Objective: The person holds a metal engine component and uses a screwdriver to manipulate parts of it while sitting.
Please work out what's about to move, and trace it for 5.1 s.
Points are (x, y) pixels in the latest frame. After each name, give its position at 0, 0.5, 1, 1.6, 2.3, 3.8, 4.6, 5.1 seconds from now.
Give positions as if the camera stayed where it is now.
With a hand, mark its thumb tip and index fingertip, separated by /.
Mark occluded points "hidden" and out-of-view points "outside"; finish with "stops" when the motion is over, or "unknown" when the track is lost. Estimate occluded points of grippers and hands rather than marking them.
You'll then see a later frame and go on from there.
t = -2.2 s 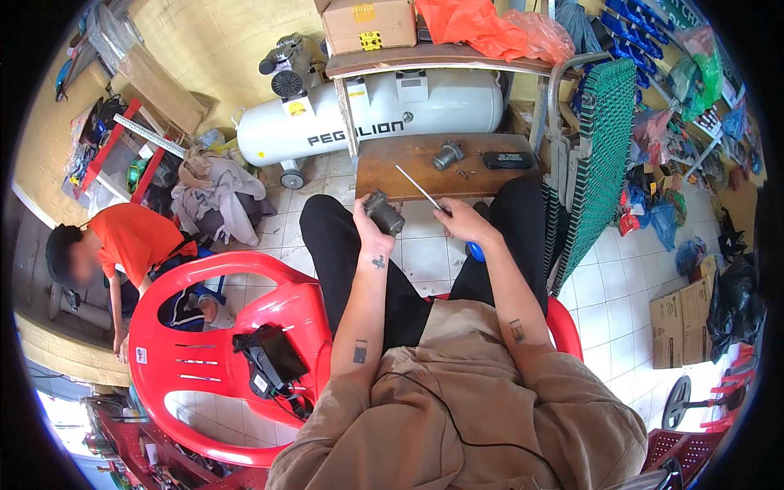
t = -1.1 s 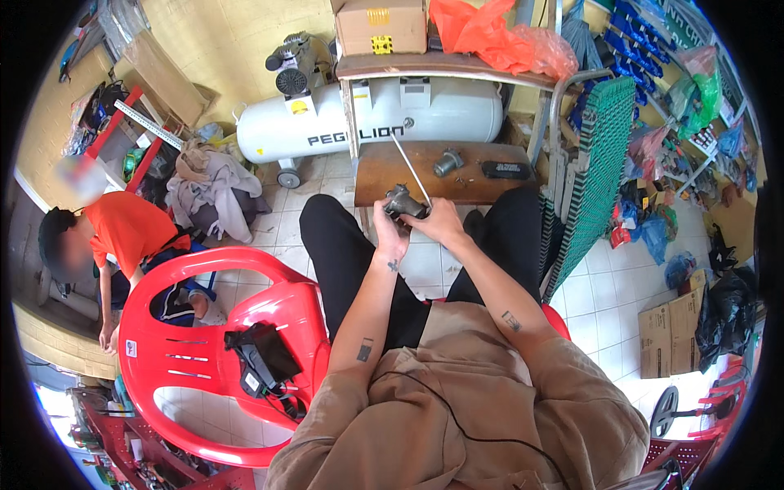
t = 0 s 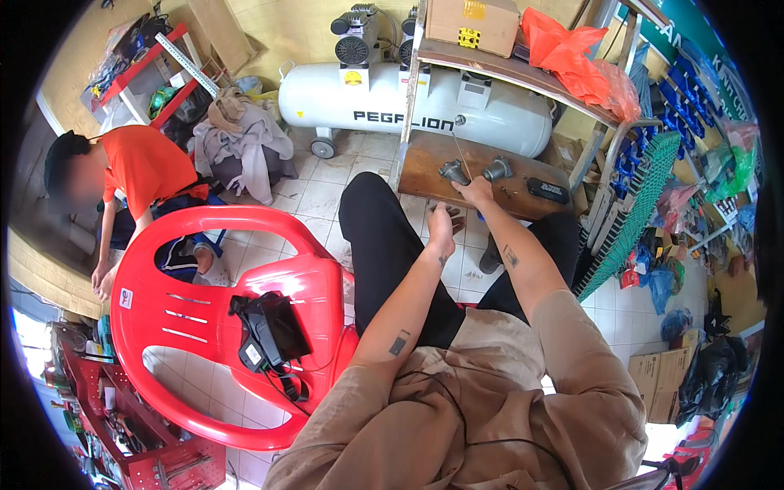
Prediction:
long screwdriver with blue handle: (468, 174) (506, 153) (509, 159) (513, 162) (485, 177) (519, 173) (486, 197) (486, 197)
grey metal starter motor: (496, 170) (492, 168) (494, 173) (496, 174) (469, 205) (450, 212) (458, 218) (460, 219)
left hand: (444, 202)/(448, 205) (437, 192)/(446, 195) (449, 203)/(455, 205) (455, 208)/(460, 209) (452, 182)/(473, 189) (433, 191)/(455, 193) (446, 192)/(460, 200) (448, 193)/(455, 199)
right hand: (453, 184)/(474, 187) (491, 162)/(503, 170) (490, 162)/(507, 175) (491, 167)/(503, 175) (466, 209)/(471, 193) (510, 189)/(517, 189) (467, 211)/(470, 210) (467, 210)/(470, 210)

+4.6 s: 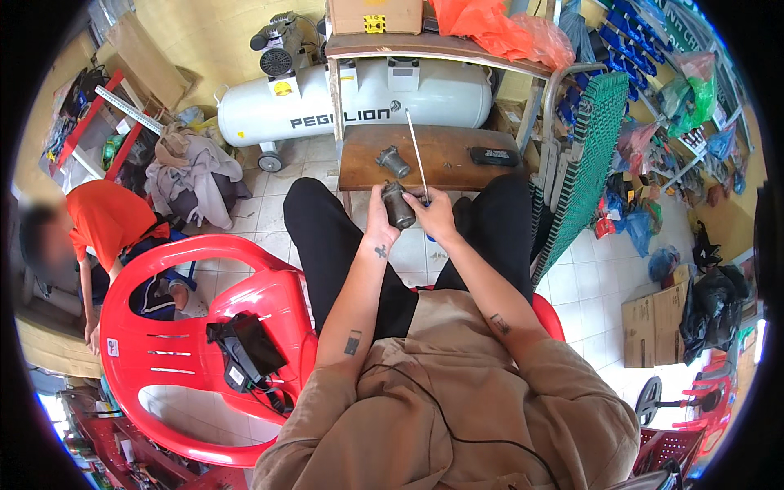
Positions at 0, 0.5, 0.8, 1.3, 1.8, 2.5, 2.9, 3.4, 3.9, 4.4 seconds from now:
left hand: (382, 181)/(398, 186) (384, 182)/(393, 186) (387, 182)/(395, 185) (390, 180)/(381, 185) (387, 183)/(389, 185) stops

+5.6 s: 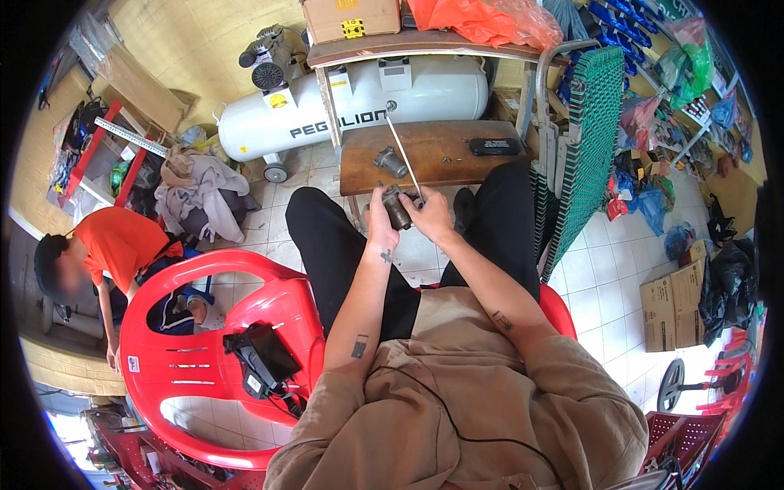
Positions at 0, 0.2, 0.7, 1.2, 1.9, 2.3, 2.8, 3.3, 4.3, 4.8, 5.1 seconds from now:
long screwdriver with blue handle: (413, 178) (411, 179) (412, 177) (410, 178) (412, 178) (415, 176) (413, 177) (411, 177) (424, 193) (413, 200) (413, 200)
grey metal starter motor: (397, 207) (397, 207) (396, 207) (395, 208) (397, 207) (397, 207) (395, 208) (396, 207) (372, 202) (363, 200) (364, 200)
left hand: (383, 187)/(389, 190) (382, 187)/(388, 191) (381, 187)/(388, 190) (382, 187)/(387, 190) (382, 187)/(389, 190) (383, 186)/(390, 190) (383, 187)/(389, 190) (380, 187)/(389, 188) (347, 186)/(361, 183) (338, 185)/(352, 175) (338, 184)/(353, 175)
right hand: (402, 197)/(409, 196) (402, 197)/(408, 195) (402, 199)/(408, 194) (400, 200)/(407, 196) (403, 196)/(409, 195) (402, 200)/(410, 194) (402, 200)/(409, 193) (402, 199)/(409, 195) (427, 198)/(435, 201) (427, 206)/(437, 208) (426, 205)/(437, 206)

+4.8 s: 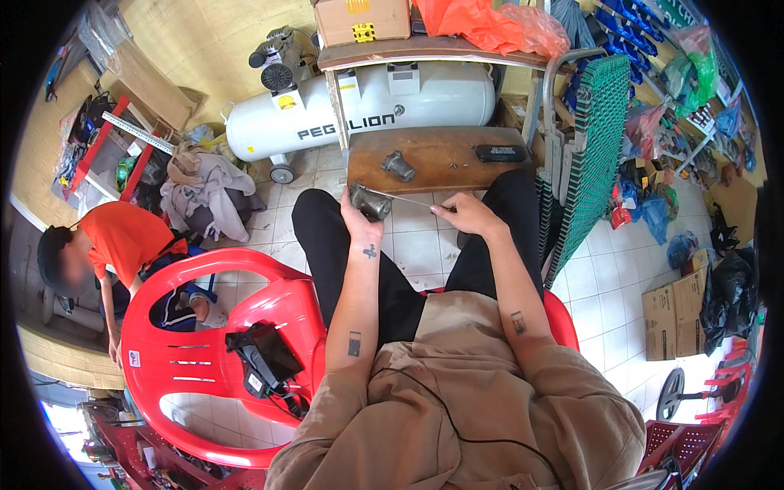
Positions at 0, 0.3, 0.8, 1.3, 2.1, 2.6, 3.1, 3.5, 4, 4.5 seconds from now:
right hand: (433, 211)/(443, 213) (432, 209)/(443, 211) (432, 210)/(443, 212) (431, 211)/(442, 205) (432, 217)/(441, 219) (427, 221)/(435, 216) (422, 224)/(424, 212) stops

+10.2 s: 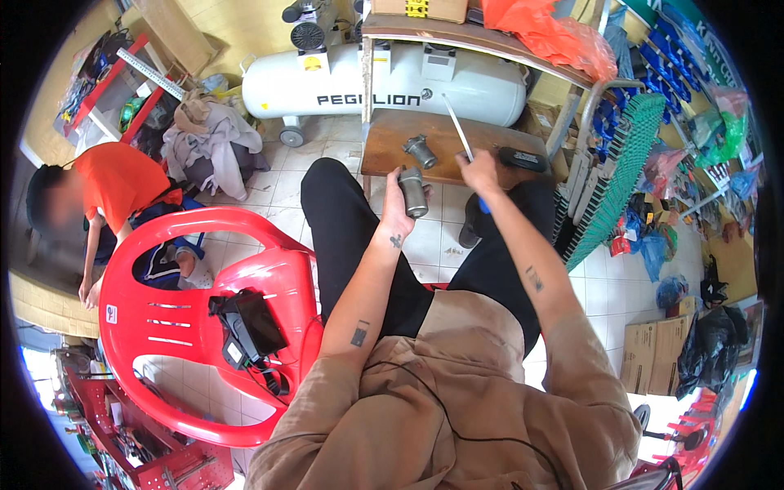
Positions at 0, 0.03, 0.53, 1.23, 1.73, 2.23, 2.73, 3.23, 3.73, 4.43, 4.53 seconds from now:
long screwdriver with blue handle: (468, 151) (464, 156) (442, 181) (450, 181) (446, 180) (441, 179) (447, 178) (439, 178) stops
right hand: (458, 158)/(463, 158) (451, 163)/(457, 162) (426, 189)/(428, 186) (429, 184)/(431, 185) (423, 187)/(427, 186) stops

